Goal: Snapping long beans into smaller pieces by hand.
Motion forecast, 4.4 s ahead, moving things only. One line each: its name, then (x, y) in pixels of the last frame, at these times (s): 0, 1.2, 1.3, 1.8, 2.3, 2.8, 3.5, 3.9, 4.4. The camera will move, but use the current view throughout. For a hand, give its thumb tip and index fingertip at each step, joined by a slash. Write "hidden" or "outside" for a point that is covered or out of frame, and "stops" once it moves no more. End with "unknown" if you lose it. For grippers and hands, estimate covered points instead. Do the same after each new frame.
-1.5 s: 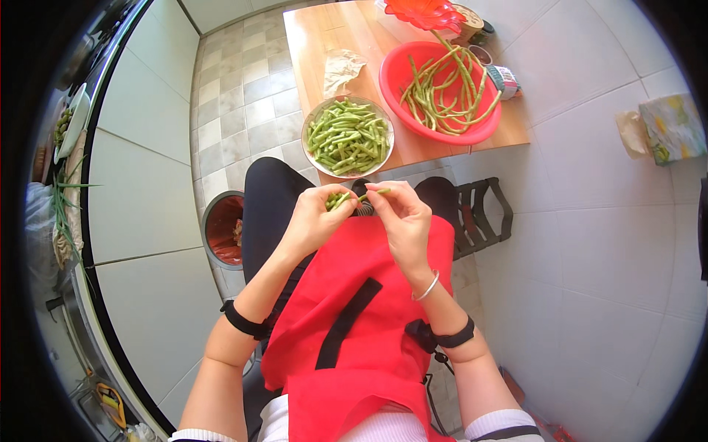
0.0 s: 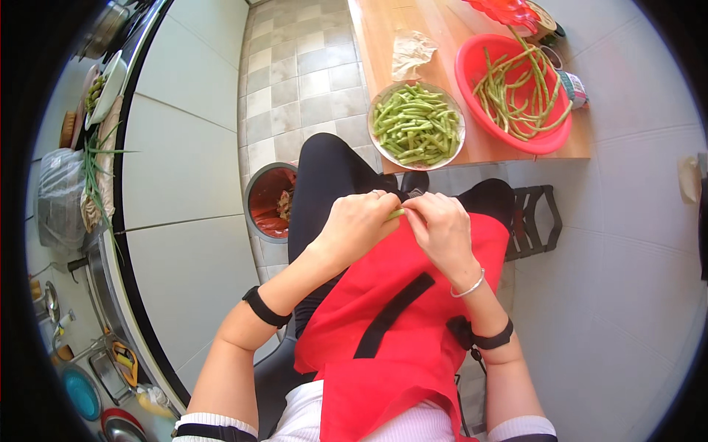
handful of snapped green bean pieces: (395, 213) (352, 188) (298, 177) (245, 204) (405, 193) (412, 114) hidden hidden hidden
long green bean: hidden hidden hidden hidden hidden hidden (546, 83) (565, 38) (510, 58)
left hand: (393, 217)/(391, 206) (364, 192)/(366, 195) (315, 179)/(315, 180) (256, 200)/(254, 208) (424, 193)/(428, 189) (422, 119)/(419, 105) (368, 175)/(368, 146) (354, 184)/(350, 159) (378, 189)/(382, 154)
right hand: (407, 211)/(409, 207) (451, 189)/(442, 186) (459, 191)/(451, 187) (455, 201)/(448, 198) (428, 182)/(421, 169) (469, 211)/(463, 203) (536, 90)/(541, 93) (569, 65)/(571, 64) (525, 151)/(529, 139)

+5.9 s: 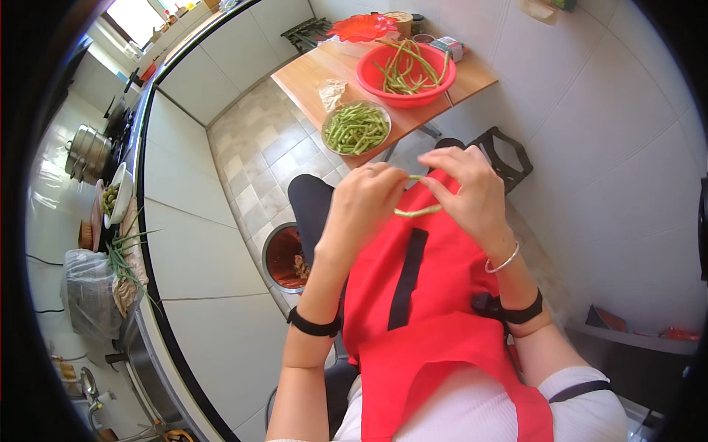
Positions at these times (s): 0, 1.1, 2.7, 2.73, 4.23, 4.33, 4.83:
long green bean: (423, 210) (416, 227) (410, 212) (411, 213) (407, 219) (407, 220) (395, 187)
left hand: (401, 182)/(401, 176) (395, 174)/(398, 180) (376, 172)/(374, 166) (376, 173)/(375, 166) (388, 184)/(382, 183) (390, 189)/(382, 189) (373, 170)/(382, 177)
right hand: (429, 175)/(429, 165) (411, 178)/(413, 175) (408, 186)/(406, 168) (407, 186)/(405, 171) (391, 196)/(396, 167) (391, 199)/(396, 170) (398, 189)/(400, 185)

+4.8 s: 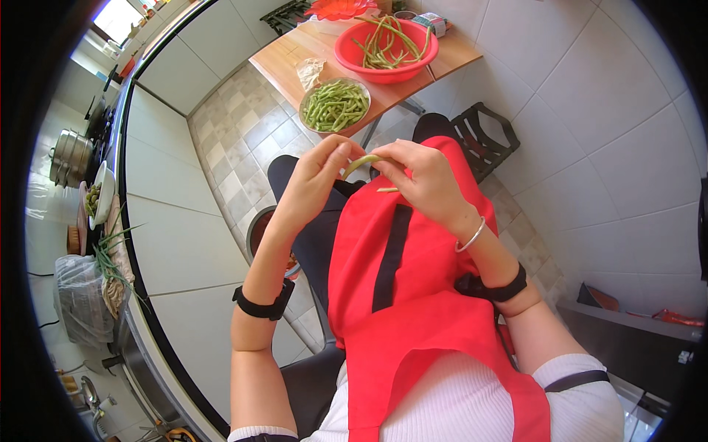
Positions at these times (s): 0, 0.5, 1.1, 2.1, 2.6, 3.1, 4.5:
long green bean: (374, 161) (379, 168) (388, 211) (407, 222) (417, 228) (396, 215) (415, 182)
handful of snapped green bean pieces: hidden hidden (351, 175) (324, 155) (338, 160) (351, 165) (360, 174)
left hand: (350, 145)/(361, 152) (367, 172)/(367, 161) (366, 170)/(361, 172) (351, 148)/(346, 151) (370, 181)/(367, 175) (365, 161)/(368, 166) (375, 176)/(371, 166)
right hand: (377, 163)/(379, 159) (378, 170)/(384, 168) (379, 174)/(384, 174) (375, 173)/(382, 173) (378, 179)/(383, 177) (377, 166)/(381, 165) (384, 171)/(389, 164)

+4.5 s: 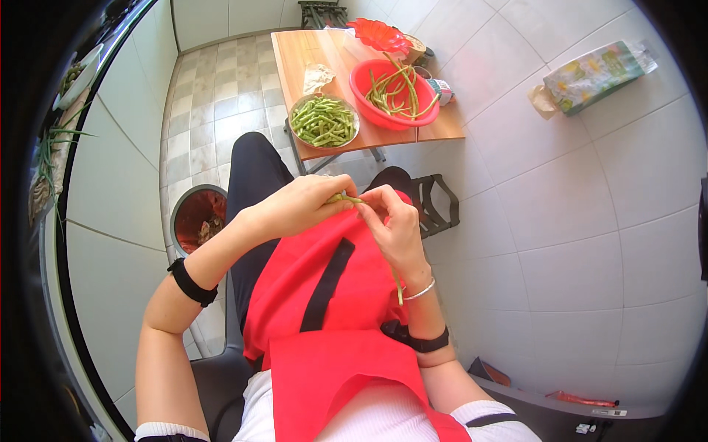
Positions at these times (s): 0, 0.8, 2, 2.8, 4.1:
long green bean: (382, 227) (378, 213) (381, 249) (383, 250) (387, 259)
handful of snapped green bean pieces: (335, 198) (333, 189) (338, 189) (339, 190) (319, 181)
left hand: (349, 206)/(347, 195) (357, 197)/(349, 201) (365, 195)/(355, 209) (363, 194)/(352, 199) (351, 194)/(345, 191)
right hand: (359, 205)/(365, 200) (361, 206)/(364, 199) (381, 193)/(375, 190) (383, 193)/(375, 191) (368, 202)/(356, 193)

